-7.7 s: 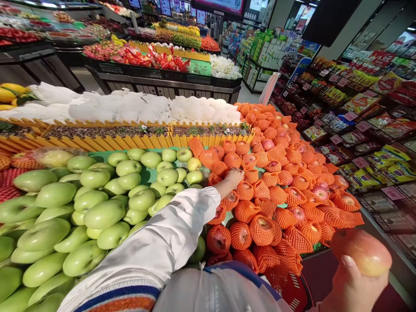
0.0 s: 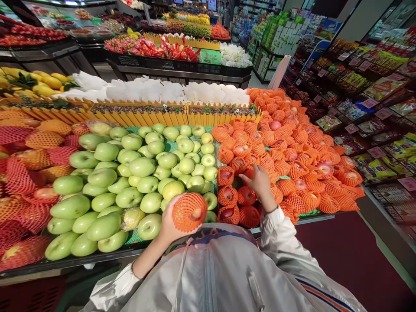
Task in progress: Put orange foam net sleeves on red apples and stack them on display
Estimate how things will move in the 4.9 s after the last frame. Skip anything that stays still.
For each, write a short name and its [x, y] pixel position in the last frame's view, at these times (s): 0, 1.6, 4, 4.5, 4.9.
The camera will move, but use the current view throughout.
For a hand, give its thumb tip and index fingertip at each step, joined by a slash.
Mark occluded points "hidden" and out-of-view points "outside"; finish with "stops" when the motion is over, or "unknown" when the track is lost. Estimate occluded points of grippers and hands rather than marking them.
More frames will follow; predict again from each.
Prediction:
red apple: [189, 212] hidden hidden hidden [235, 203]
orange foam net sleeve: [189, 212] hidden hidden hidden [235, 204]
red apple in orange foam net: [246, 196] [254, 190] [251, 204] [302, 185] [304, 185]
right hand: [239, 175]/[247, 166] [247, 198]/[263, 176] [254, 209]/[257, 186] [295, 185]/[305, 177] [248, 228]/[246, 180]

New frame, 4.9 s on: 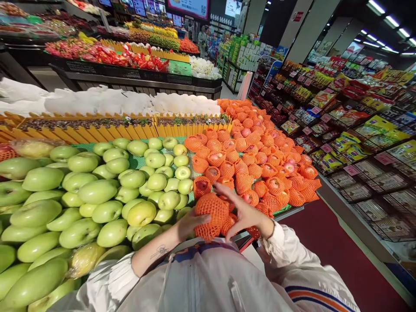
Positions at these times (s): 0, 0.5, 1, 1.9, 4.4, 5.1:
red apple: [211, 215] [264, 153] hidden hidden hidden hidden
orange foam net sleeve: [211, 216] [264, 153] hidden hidden hidden hidden
left hand: [210, 217]/[214, 211] [169, 208]/[190, 207] [165, 208]/[183, 206] [234, 241]/[240, 227] [232, 219]/[235, 211] [219, 223]/[224, 217]
right hand: [225, 238]/[218, 190] [253, 155]/[267, 147] [269, 173]/[274, 169] [248, 222]/[244, 224] [242, 217]/[253, 204] [243, 227]/[238, 209]

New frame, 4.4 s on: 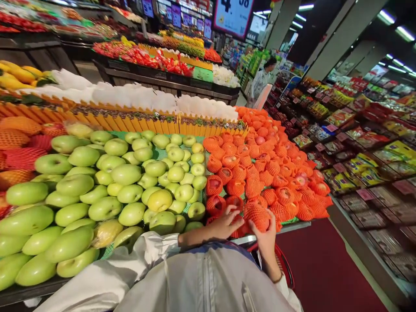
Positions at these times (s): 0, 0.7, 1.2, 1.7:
left hand: [242, 220]/[244, 213] [229, 221]/[233, 217] [152, 203]/[160, 201] [134, 202]/[144, 199]
right hand: [251, 220]/[263, 209] [248, 232]/[245, 213] unknown

